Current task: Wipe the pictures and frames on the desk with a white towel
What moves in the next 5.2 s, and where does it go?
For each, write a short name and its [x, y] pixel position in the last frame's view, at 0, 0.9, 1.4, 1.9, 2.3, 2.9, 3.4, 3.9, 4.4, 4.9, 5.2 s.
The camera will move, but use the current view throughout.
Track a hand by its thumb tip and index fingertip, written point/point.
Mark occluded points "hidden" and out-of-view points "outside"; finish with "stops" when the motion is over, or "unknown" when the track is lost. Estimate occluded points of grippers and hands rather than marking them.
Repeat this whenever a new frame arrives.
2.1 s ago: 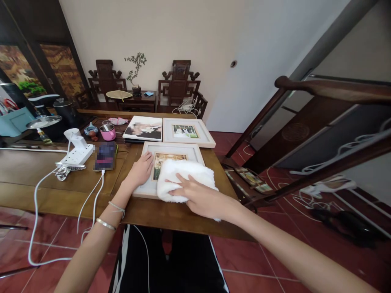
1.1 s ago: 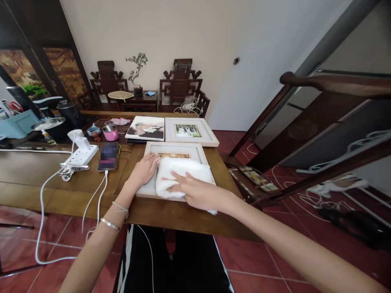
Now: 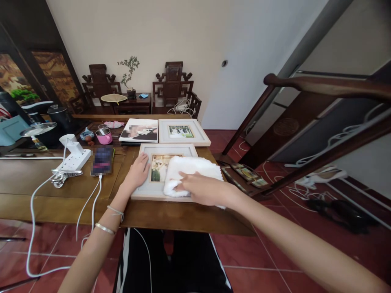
white towel: [192, 176] [211, 182] [176, 183] [220, 175] [217, 168] [176, 144] [174, 145] [210, 161] [204, 159] [214, 181] [207, 176]
right hand: [196, 192]/[173, 195] [220, 202]/[191, 204] [182, 205]/[157, 204] [229, 195]/[205, 195] [222, 187]/[200, 188] [170, 157]/[158, 152] [174, 157]/[162, 155] [211, 176]/[191, 172] [207, 172]/[188, 164] [223, 197]/[198, 194] [211, 191]/[188, 184]

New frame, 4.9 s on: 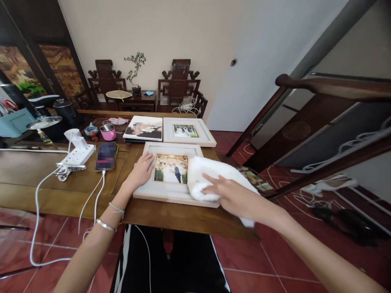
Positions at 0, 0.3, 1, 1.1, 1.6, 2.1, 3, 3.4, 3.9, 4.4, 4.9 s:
white towel: [219, 181] [211, 177] [205, 186] [202, 191] [193, 148] [194, 191] [186, 187] [188, 151] [195, 170] [179, 154] [206, 170]
right hand: [228, 199]/[201, 194] [215, 192]/[191, 183] [207, 205]/[182, 202] [209, 214]/[180, 207] [188, 162]/[175, 155] [202, 211]/[172, 209] [192, 209]/[164, 204] [182, 166]/[167, 158] [195, 186]/[177, 184] [173, 169]/[159, 166] [208, 190]/[187, 187]

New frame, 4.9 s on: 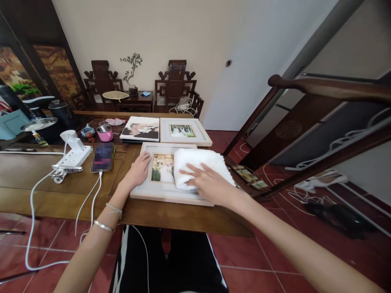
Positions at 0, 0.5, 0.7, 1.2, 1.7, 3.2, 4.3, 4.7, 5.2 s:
white towel: [202, 169] [198, 148] [201, 166] [172, 155] [200, 156] [171, 175] [185, 146] [217, 177] [185, 163]
left hand: [148, 164]/[154, 158] [148, 164]/[154, 159] [148, 164]/[154, 158] [148, 165]/[154, 158] [148, 165]/[154, 158] [151, 159]/[151, 153] [150, 165]/[156, 160] [149, 165]/[155, 160] [152, 160]/[151, 148]
right hand: [205, 189]/[184, 187] [197, 163]/[184, 162] [201, 182]/[185, 182] [168, 165]/[158, 167] [197, 167]/[185, 170] [171, 193]/[153, 195] [182, 158]/[171, 157] [221, 196]/[197, 193] [177, 173]/[163, 164]

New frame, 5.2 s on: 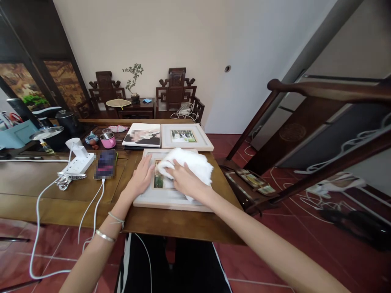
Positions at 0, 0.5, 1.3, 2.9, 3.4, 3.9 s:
white towel: [186, 168] [170, 185] [216, 173] [222, 216] stops
white-framed wedding photo with golden background: [172, 177] [171, 177] [172, 175] hidden [188, 129] [187, 132]
right hand: [178, 179]/[164, 170] [172, 205]/[151, 206] [228, 194]/[209, 187] [218, 125]/[208, 129] [210, 132]/[209, 132] [208, 135]/[210, 136]

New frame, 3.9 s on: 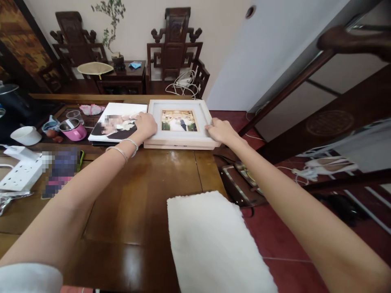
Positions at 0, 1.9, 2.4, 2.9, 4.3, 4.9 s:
white towel: [213, 244] [203, 221] [279, 231] [280, 250] [202, 192] [197, 181]
frameless close-up wedding portrait: [120, 122] hidden [122, 212] [153, 204] [157, 197] [156, 200]
right hand: [207, 126]/[209, 126] [198, 260]/[183, 260] [255, 291]/[246, 274] outside [205, 235]/[185, 218] [207, 220]/[185, 208]

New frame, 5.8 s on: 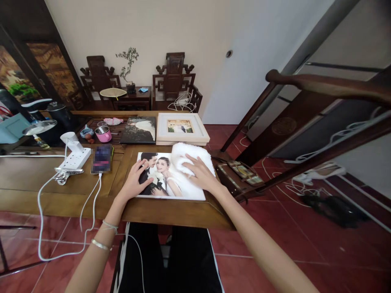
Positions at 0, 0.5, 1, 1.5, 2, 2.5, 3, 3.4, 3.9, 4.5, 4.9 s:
white towel: [192, 163] [197, 192] [188, 159] [192, 194] [186, 160] [190, 180] [187, 165] [185, 188] [183, 157] [183, 172] [180, 167]
right hand: [188, 172]/[180, 168] [205, 217]/[191, 218] [183, 166]/[177, 162] [204, 223]/[187, 222] [183, 166]/[175, 162] [198, 205]/[181, 201] [188, 179]/[175, 174] [194, 213]/[176, 211] [180, 167]/[170, 162] [187, 190]/[171, 186] [179, 183]/[166, 178]

